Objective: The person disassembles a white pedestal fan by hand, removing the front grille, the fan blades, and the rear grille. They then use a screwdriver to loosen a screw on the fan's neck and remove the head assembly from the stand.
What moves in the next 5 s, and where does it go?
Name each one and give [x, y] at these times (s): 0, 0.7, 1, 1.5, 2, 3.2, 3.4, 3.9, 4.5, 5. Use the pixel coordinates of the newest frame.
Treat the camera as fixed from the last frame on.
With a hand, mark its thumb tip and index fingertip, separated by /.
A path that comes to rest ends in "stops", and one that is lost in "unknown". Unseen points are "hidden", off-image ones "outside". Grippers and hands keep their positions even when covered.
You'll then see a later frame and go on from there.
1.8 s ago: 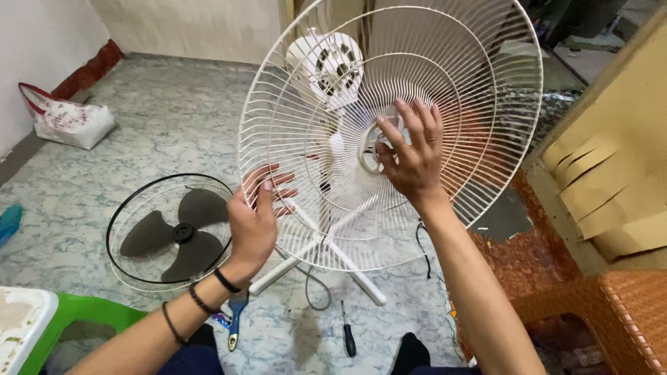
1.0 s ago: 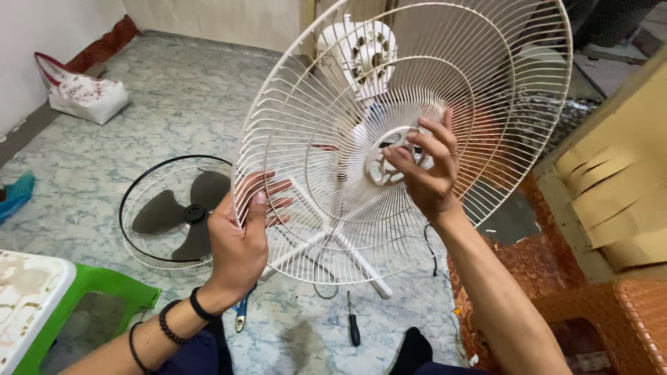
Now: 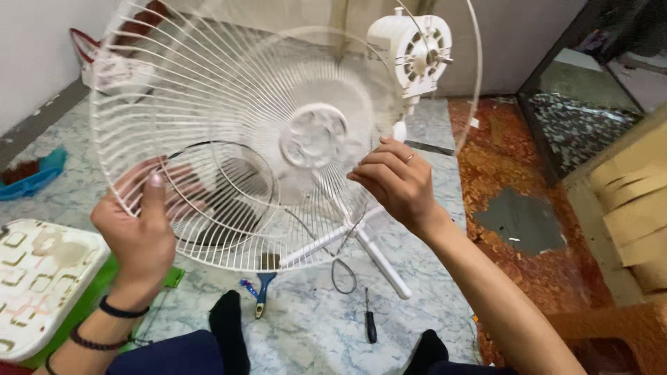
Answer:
white wire rear fan grille: [297, 127] [191, 54] [189, 70] [209, 102] [224, 168] [221, 188] [222, 190] [221, 195] stops
left hand: [157, 175]/[166, 160] [94, 159]/[90, 143] [116, 162]/[110, 154] [153, 167]/[147, 164] [192, 215]/[192, 214] [196, 227]/[187, 223] [196, 230]/[185, 231] [212, 221]/[178, 220] [358, 182]/[357, 172] [384, 158]/[376, 137]
right hand: [348, 175]/[363, 172] [301, 136]/[347, 98] [272, 148]/[287, 119] [268, 156]/[279, 132] [271, 196]/[279, 180] [264, 204]/[275, 200] [266, 204]/[278, 203] [292, 221]/[298, 220] [401, 204]/[397, 204] [392, 172]/[405, 164]

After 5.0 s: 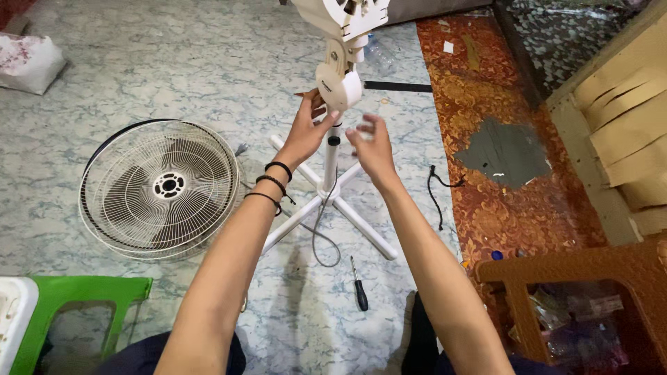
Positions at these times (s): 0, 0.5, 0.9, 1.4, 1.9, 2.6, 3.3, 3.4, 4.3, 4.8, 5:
left hand: [336, 116]/[323, 88] [343, 118]/[341, 100] [345, 115]/[338, 100] [346, 112]/[338, 101] [350, 110]/[337, 97] [345, 121]/[339, 106] [333, 131]/[353, 145] [333, 130]/[353, 143] [311, 122]/[331, 119] stops
right hand: [350, 132]/[365, 117] [337, 111]/[349, 94] [343, 110]/[348, 97] [331, 98]/[347, 82] [339, 99]/[345, 86] [339, 85]/[356, 67] [341, 92]/[353, 76] [341, 94]/[354, 76] [347, 127]/[331, 138] [342, 128]/[332, 147] [335, 128]/[346, 137]

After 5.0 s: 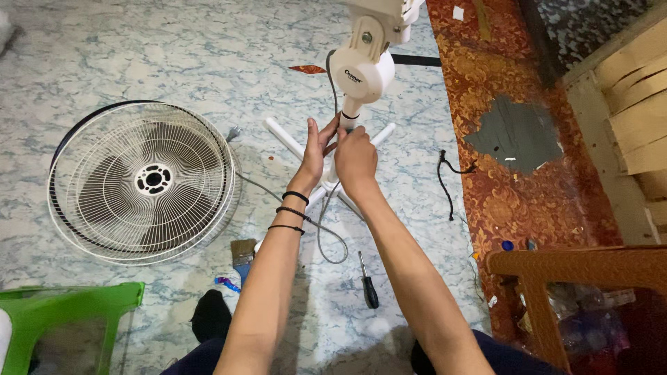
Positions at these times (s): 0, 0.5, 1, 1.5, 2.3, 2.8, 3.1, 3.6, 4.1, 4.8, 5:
right hand: [342, 127]/[354, 137] [365, 129]/[331, 140] [347, 127]/[340, 143] [346, 131]/[341, 150] [353, 126]/[332, 141] [358, 128]/[334, 141] [360, 128]/[338, 142] [350, 130]/[342, 140] [356, 128]/[340, 141] [358, 128]/[341, 144] [364, 133]/[333, 145]

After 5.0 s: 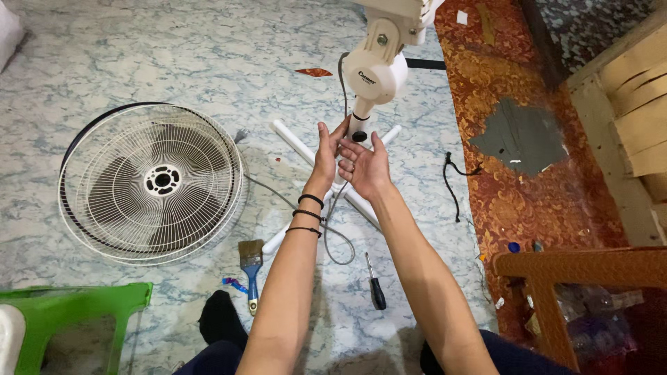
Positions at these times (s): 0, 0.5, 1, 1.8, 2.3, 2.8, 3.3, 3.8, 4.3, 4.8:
small black locking knob: [360, 136] [359, 136] [357, 137] [361, 136] [357, 138] [355, 140] [334, 150] [151, 218] outside outside
left hand: [319, 123]/[351, 117] [319, 124]/[350, 116] [320, 124]/[351, 116] [353, 136]/[350, 119] [351, 136]/[350, 118] [351, 137]/[351, 120] [326, 155]/[330, 142] [173, 213]/[170, 202] outside outside
right hand: [375, 133]/[343, 145] [373, 129]/[349, 144] [371, 128]/[349, 144] [375, 132]/[345, 144] [368, 129]/[351, 145] [363, 131]/[354, 145] [345, 142]/[333, 154] [187, 194]/[176, 210] [86, 257]/[92, 279] [95, 269]/[107, 287]

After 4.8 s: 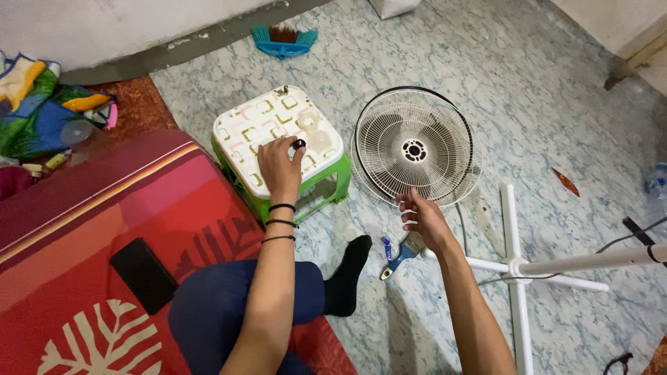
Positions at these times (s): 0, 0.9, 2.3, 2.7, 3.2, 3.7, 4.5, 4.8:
small black locking knob: [299, 144] [329, 167] hidden hidden hidden hidden hidden hidden
left hand: [304, 151]/[296, 141] [504, 236]/[506, 229] [633, 287]/[655, 271] [650, 295]/[660, 279] [654, 294]/[662, 281] [649, 291]/[660, 278] [662, 301]/outside outside
right hand: [414, 189]/[396, 201] [516, 230]/[508, 226] outside [657, 296]/outside [665, 287]/[665, 278] outside/[666, 277] [666, 282]/outside [659, 275]/outside

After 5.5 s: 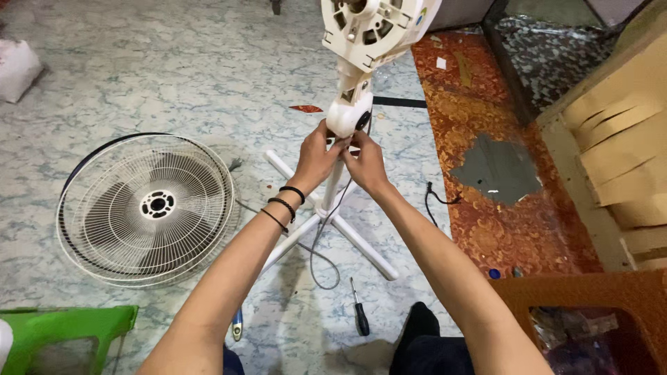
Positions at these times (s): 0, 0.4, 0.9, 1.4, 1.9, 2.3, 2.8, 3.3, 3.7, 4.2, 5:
white fan motor head assembly: [373, 33] [395, 39] [382, 44] [367, 60] [366, 59] [366, 59] [374, 50] [367, 53] [366, 55] [370, 43] [366, 28]
left hand: [348, 138]/[338, 125] [354, 145]/[346, 128] [347, 148]/[345, 126] [349, 149]/[346, 146] [345, 152]/[347, 131] [336, 123]/[331, 91] [361, 94]/[363, 75] [356, 91]/[353, 89] [357, 98]/[354, 89] [364, 97]/[350, 87] [370, 120]/[347, 76]
right hand: [342, 147]/[344, 134] [350, 146]/[354, 135] [344, 170]/[345, 147] [372, 191]/[377, 195] [370, 174]/[370, 165] [367, 134]/[385, 124] [370, 114]/[376, 93] [373, 114]/[381, 92] [348, 105]/[419, 27] [361, 58]/[405, 7] [371, 14]/outside

